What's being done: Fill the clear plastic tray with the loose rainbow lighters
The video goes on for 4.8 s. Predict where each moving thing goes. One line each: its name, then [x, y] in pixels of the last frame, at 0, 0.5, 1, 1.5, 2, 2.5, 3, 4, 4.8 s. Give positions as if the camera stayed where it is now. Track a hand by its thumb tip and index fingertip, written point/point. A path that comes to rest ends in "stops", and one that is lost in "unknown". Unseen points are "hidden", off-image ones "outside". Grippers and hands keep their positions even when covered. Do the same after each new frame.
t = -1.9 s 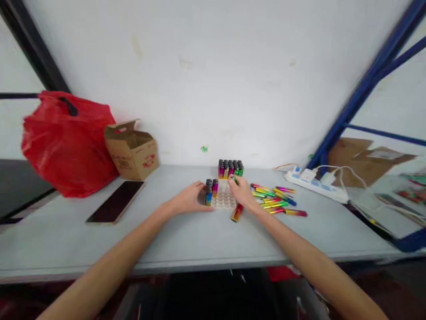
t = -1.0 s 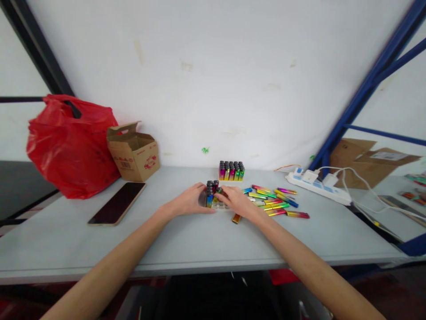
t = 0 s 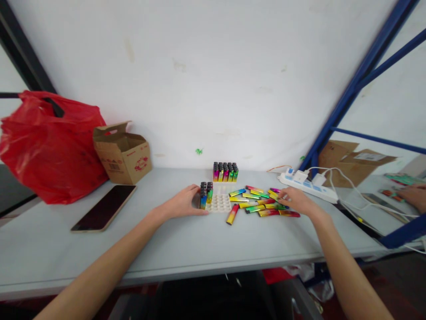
blue and yellow lighter: [282, 199] [280, 187] [236, 174] [225, 189] [225, 190] [220, 188] [212, 194] [210, 200] [210, 200]
green and yellow lighter: [273, 196] [273, 196] [273, 196] [273, 196] [273, 196] [273, 196] [273, 196] [264, 193] [235, 185]
right hand: [279, 200]/[278, 200] [278, 188]/[274, 189] [233, 166]/[233, 173] [222, 176]/[226, 194] [221, 179]/[225, 197] [215, 188]/[216, 193] [209, 199]/[213, 199] [262, 196]/[260, 194] [236, 172]/[232, 178]

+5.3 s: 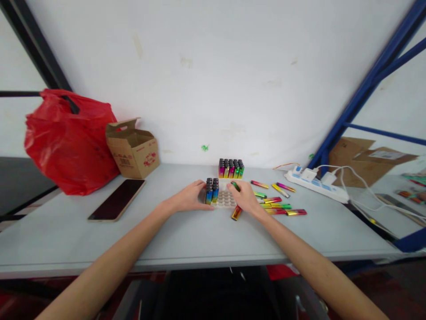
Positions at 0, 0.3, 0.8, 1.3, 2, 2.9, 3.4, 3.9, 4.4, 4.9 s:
green and yellow lighter: [236, 187] [234, 187] [229, 189] [220, 194] [214, 196] stops
red and yellow lighter: [260, 185] [260, 185] [260, 185] [260, 185] [258, 182] [249, 178] [238, 181] [228, 185] [223, 188] [223, 188]
purple and yellow lighter: [280, 190] [280, 190] [280, 190] [280, 190] [280, 190] [280, 190] [280, 190] [280, 190] [280, 190] [274, 184]
right hand: [227, 183]/[235, 194] [224, 185]/[234, 194] [223, 187]/[229, 195] [214, 199]/[221, 201] [255, 182]/[254, 179] [241, 173]/[247, 184] [234, 177]/[234, 185] [223, 185]/[229, 192] [233, 182]/[231, 182] [273, 185]/[273, 185]

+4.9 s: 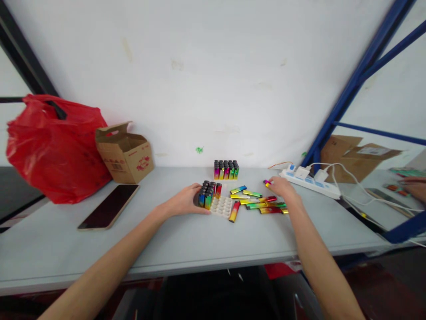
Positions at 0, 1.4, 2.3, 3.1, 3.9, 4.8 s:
red and gold lighter: [277, 185] [242, 179] [230, 191] [220, 190] [217, 193] [217, 193]
purple and yellow lighter: [269, 184] hidden [251, 187] [251, 187] [248, 184] [238, 185]
right hand: [268, 185]/[269, 184] [237, 172]/[240, 182] [220, 187]/[228, 196] [214, 194]/[220, 194] [246, 185]/[246, 182] [230, 180]/[236, 190]

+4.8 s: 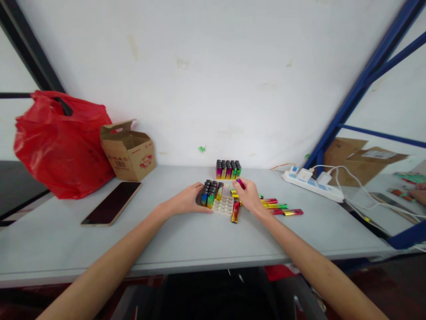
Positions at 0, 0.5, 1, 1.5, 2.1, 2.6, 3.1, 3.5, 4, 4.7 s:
purple and yellow lighter: [240, 185] [239, 187] [234, 187] [223, 192] [219, 195] stops
green and yellow lighter: [256, 195] [256, 195] [256, 195] [256, 195] [253, 194] [254, 184] [247, 181] [241, 181] [239, 184] [225, 195]
right hand: [232, 180]/[239, 190] [231, 183]/[238, 192] [226, 186]/[232, 194] [216, 196]/[223, 198] [246, 190]/[245, 188] [249, 183]/[248, 184] [242, 173]/[244, 185] [239, 171]/[241, 188] [235, 173]/[239, 190] [222, 192]/[229, 195]

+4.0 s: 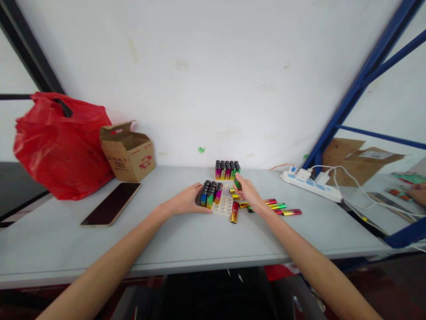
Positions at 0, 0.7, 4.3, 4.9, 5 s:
green and yellow lighter: [238, 184] [224, 195] hidden hidden hidden
right hand: [234, 173]/[238, 191] [221, 193]/[228, 195] [219, 196]/[227, 201] [237, 197]/[238, 196] [236, 198]/[239, 197]

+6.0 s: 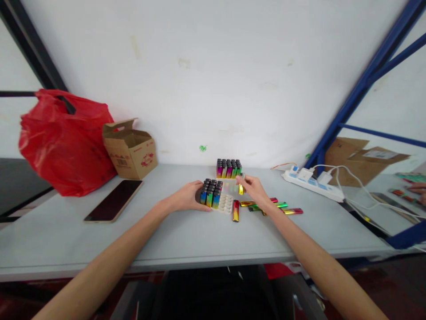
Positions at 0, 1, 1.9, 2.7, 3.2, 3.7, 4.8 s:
gold rainbow lighter: [241, 186] [241, 186] [228, 188] [225, 190] stops
red and yellow lighter: [236, 211] [236, 211] [236, 211] [236, 211] [245, 211] [249, 214] [241, 205]
magenta and gold lighter: [293, 211] [293, 211] [293, 211] [293, 211] [293, 211] [294, 208] [281, 205]
green and gold lighter: [248, 204] [248, 204] [248, 204] [248, 204] [252, 201] [249, 201] [244, 193]
red and gold lighter: [269, 200] [269, 200] [269, 200] [269, 200] [269, 200] hidden [259, 183]
left hand: [212, 210]/[205, 195] [212, 210]/[206, 194] [212, 210]/[207, 194] [211, 211]/[211, 190] [211, 211]/[212, 190] [211, 211]/[211, 189] [211, 211]/[209, 192]
right hand: [236, 178]/[241, 186] [232, 181]/[243, 191] [225, 186]/[229, 193] [243, 204]/[238, 194] [253, 229]/[246, 224] [259, 215]/[253, 197] [257, 183]/[256, 182]

